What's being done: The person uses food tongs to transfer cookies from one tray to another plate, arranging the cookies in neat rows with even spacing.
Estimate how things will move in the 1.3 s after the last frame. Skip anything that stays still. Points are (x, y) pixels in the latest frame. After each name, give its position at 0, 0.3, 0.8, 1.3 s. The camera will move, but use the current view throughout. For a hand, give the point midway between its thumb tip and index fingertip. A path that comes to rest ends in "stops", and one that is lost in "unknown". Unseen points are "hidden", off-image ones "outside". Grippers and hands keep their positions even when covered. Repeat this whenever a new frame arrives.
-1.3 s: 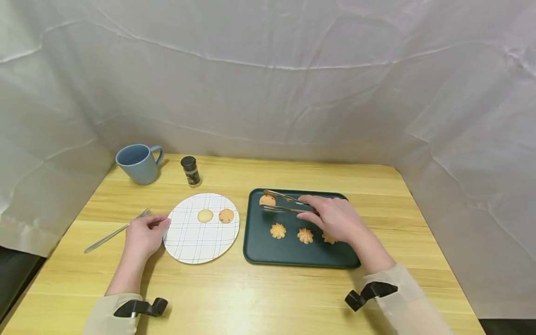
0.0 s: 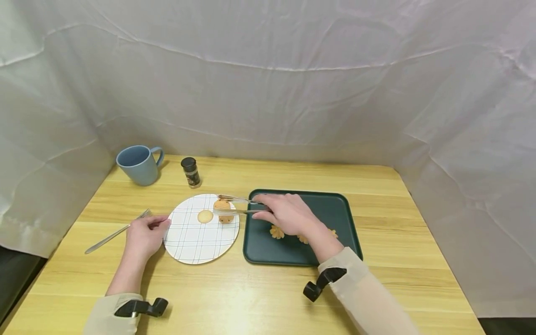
metal food tongs: (246, 206) (236, 209) (221, 210) (210, 213)
round orange cookie: (222, 206) (212, 209) (197, 211) (187, 213)
right hand: (254, 209) (244, 211) (228, 212) (217, 213)

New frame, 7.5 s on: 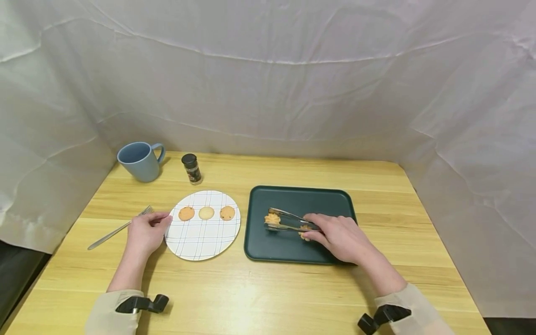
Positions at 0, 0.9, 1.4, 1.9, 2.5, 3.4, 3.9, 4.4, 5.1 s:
metal food tongs: (296, 222) (267, 223) (252, 228) (247, 229) (247, 228) (249, 226) (270, 225) (297, 225) (322, 233)
flower-shaped cookie: (272, 220) (243, 222) (229, 227) (224, 228) stops
right hand: (305, 227) (276, 228) (260, 230) (254, 229) (253, 229) (259, 228) (279, 227) (306, 229) (330, 237)

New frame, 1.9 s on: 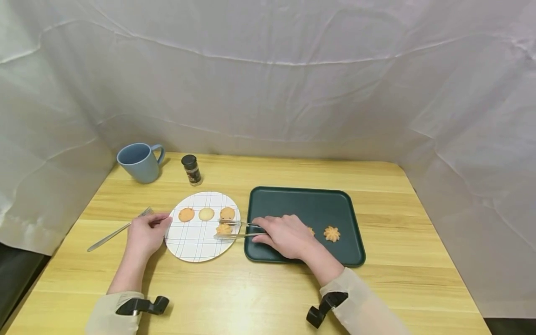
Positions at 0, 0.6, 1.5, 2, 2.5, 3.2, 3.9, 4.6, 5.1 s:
metal food tongs: (247, 230) (247, 229) (249, 227) (270, 226) (297, 225) (322, 233) (329, 233) (329, 232) (324, 227)
flower-shaped cookie: (311, 232) (311, 232) (311, 232) (311, 232) (311, 232) (311, 232) (310, 229) (308, 227) (302, 222)
right hand: (254, 230) (253, 230) (259, 228) (279, 228) (306, 230) (330, 238) (338, 237) (338, 237) (333, 231)

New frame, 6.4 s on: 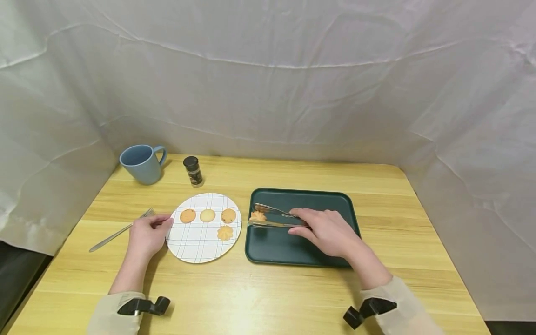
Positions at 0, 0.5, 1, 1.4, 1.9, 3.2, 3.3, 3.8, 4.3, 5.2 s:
metal food tongs: (281, 218) (259, 221) (240, 225) (231, 228) (226, 230) (224, 231) (224, 231) (229, 230) (240, 233) (290, 226)
flower-shaped cookie: (258, 217) (239, 220) (217, 225) (211, 228) (207, 231) stops
right hand: (291, 223) (269, 225) (249, 226) (242, 228) (235, 228) (232, 229) (233, 229) (239, 230) (250, 234) (300, 232)

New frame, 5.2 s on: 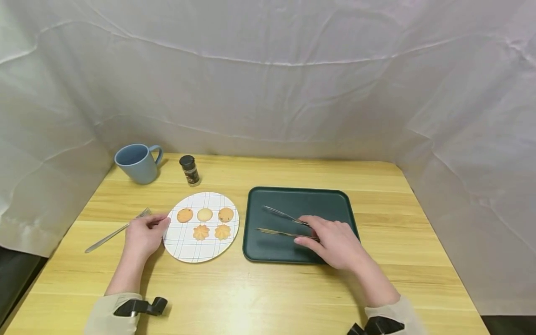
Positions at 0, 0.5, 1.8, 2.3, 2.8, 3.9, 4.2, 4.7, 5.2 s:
metal food tongs: (288, 225) (314, 227) (351, 236) (352, 237) (352, 235) (327, 224) (315, 219) (295, 218) (275, 220)
flower-shaped cookie: (329, 234) (329, 234) (330, 231) (330, 227) (329, 226) (303, 217) (290, 214) (271, 215) (249, 218)
right hand: (298, 231) (321, 234) (358, 243) (362, 244) (362, 243) (338, 230) (326, 226) (306, 225) (285, 226)

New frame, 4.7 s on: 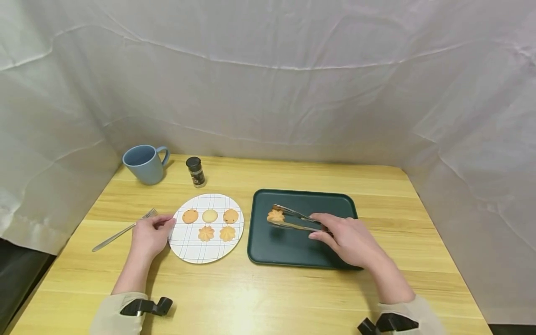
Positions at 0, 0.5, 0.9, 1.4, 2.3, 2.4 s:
metal food tongs: (300, 221) (280, 222) (263, 225) (244, 225) (220, 226) (219, 226)
flower-shaped cookie: (276, 217) (254, 220) (240, 223) (220, 224) (198, 227) (197, 227)
right hand: (311, 228) (290, 229) (273, 229) (255, 228) (231, 228) (229, 227)

